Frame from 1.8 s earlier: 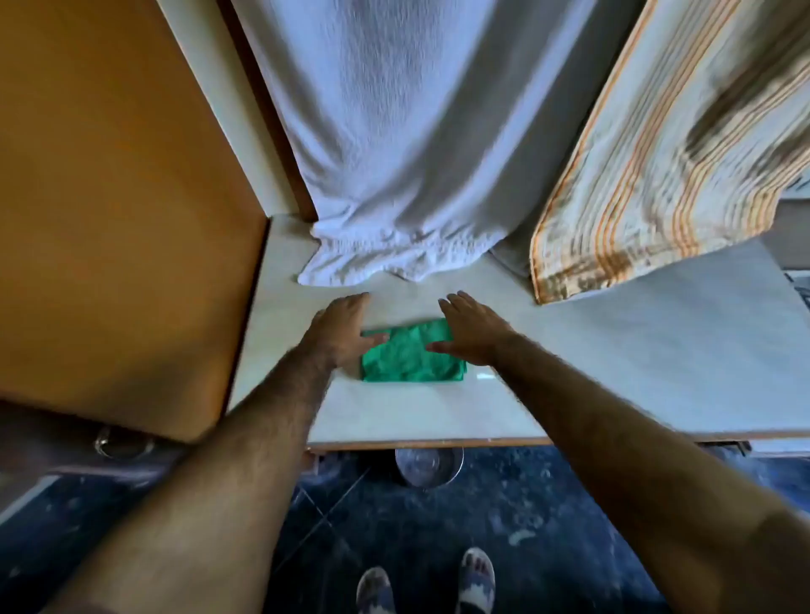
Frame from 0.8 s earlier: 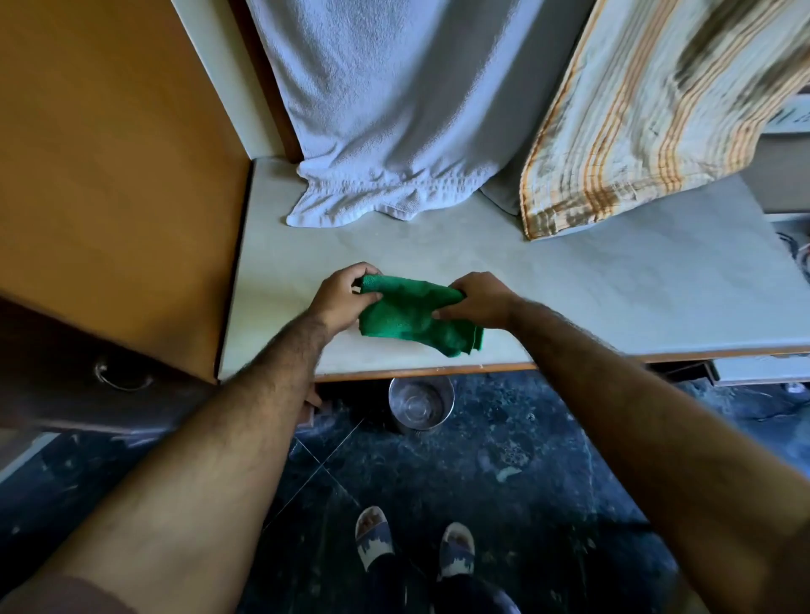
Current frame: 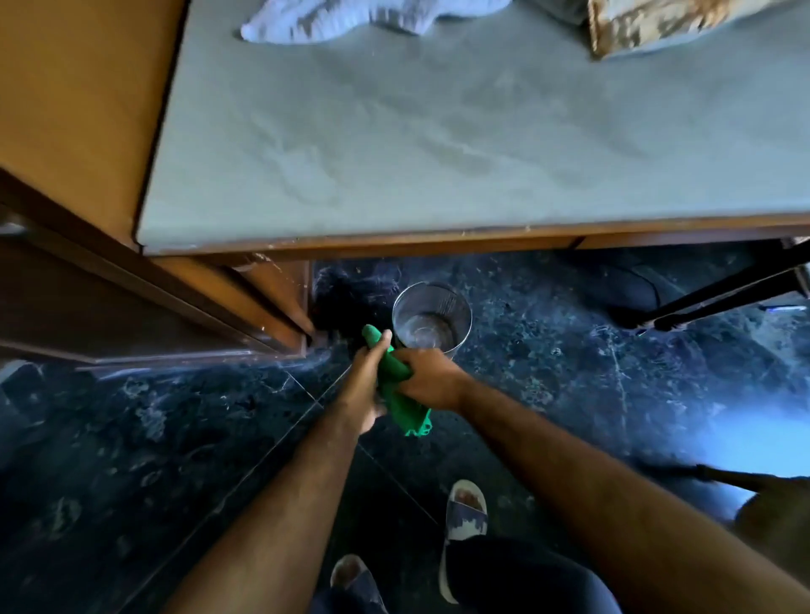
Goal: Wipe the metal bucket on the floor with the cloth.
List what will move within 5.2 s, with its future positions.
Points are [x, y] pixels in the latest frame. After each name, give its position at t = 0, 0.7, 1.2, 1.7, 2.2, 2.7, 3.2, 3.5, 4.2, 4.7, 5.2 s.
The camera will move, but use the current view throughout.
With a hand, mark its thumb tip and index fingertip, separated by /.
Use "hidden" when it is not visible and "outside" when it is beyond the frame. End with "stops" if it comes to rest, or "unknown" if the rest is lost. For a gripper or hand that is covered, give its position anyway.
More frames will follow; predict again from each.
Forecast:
green cloth: [397, 382] [367, 365] [405, 339] [426, 316] [404, 347] [388, 354] [417, 330] [393, 342] [390, 340] [391, 349] [412, 336]
perforated metal bucket: [432, 320] [427, 342] [409, 355] [415, 358] [416, 363] [421, 357] [416, 354] [417, 357] [410, 355] [418, 355] [410, 355]
left hand: [390, 334]/[399, 347] [363, 345]/[375, 353] [407, 318]/[404, 309] [431, 313]/[432, 300] [410, 325]/[409, 316] [391, 340]/[385, 328] [419, 334]/[416, 315] [400, 324]/[397, 316] [397, 320]/[393, 312] [394, 335]/[390, 325] [413, 340]/[409, 322]
right hand: [409, 387]/[395, 381] [401, 351]/[403, 344] [416, 353]/[418, 351] [424, 352]/[424, 346] [430, 342]/[431, 348] [439, 334]/[440, 335] [431, 340]/[431, 336] [435, 338]/[433, 336] [427, 343]/[425, 341] [439, 331]/[437, 331] [426, 336]/[425, 330]

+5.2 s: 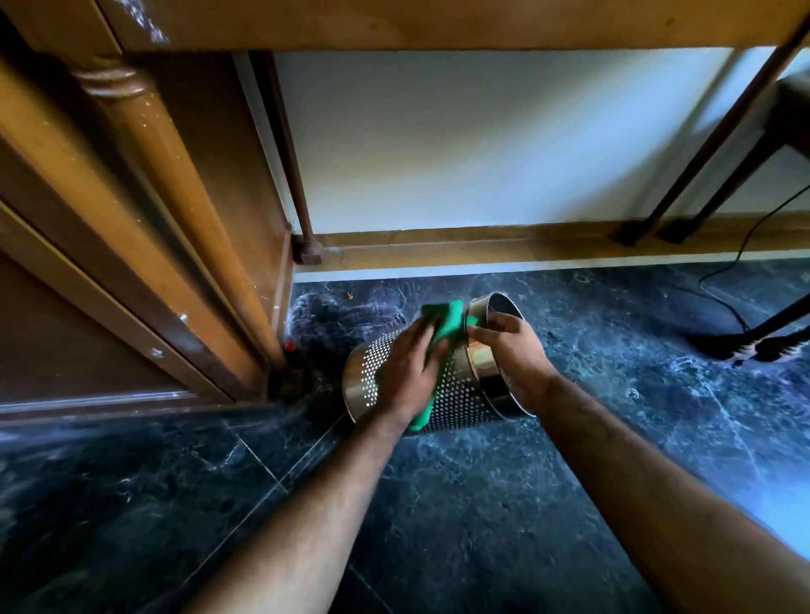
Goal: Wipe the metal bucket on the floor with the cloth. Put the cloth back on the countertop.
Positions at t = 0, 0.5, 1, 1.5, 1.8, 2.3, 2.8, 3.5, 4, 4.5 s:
green cloth: [440, 335] [453, 316] [391, 368] [380, 387] [410, 341] [414, 321] [371, 334] [387, 288] [461, 75] hidden
perforated metal bucket: [439, 370] [437, 380] [438, 378] [447, 379] [445, 374] [449, 355] [445, 346] [455, 310] stops
left hand: [441, 344]/[433, 319] [458, 294]/[457, 293] [407, 311]/[406, 331] [380, 357]/[382, 362] [422, 290]/[424, 309] [442, 304]/[418, 303] [364, 306]/[361, 308] [367, 250]/[388, 274] [340, 44]/[356, 134] unknown
right hand: [465, 330]/[462, 324] [470, 360]/[463, 351] [453, 363]/[449, 356] [453, 343]/[452, 339] [439, 373]/[434, 363] [442, 364]/[424, 357] [418, 365]/[414, 360] [403, 335]/[394, 281] outside unknown

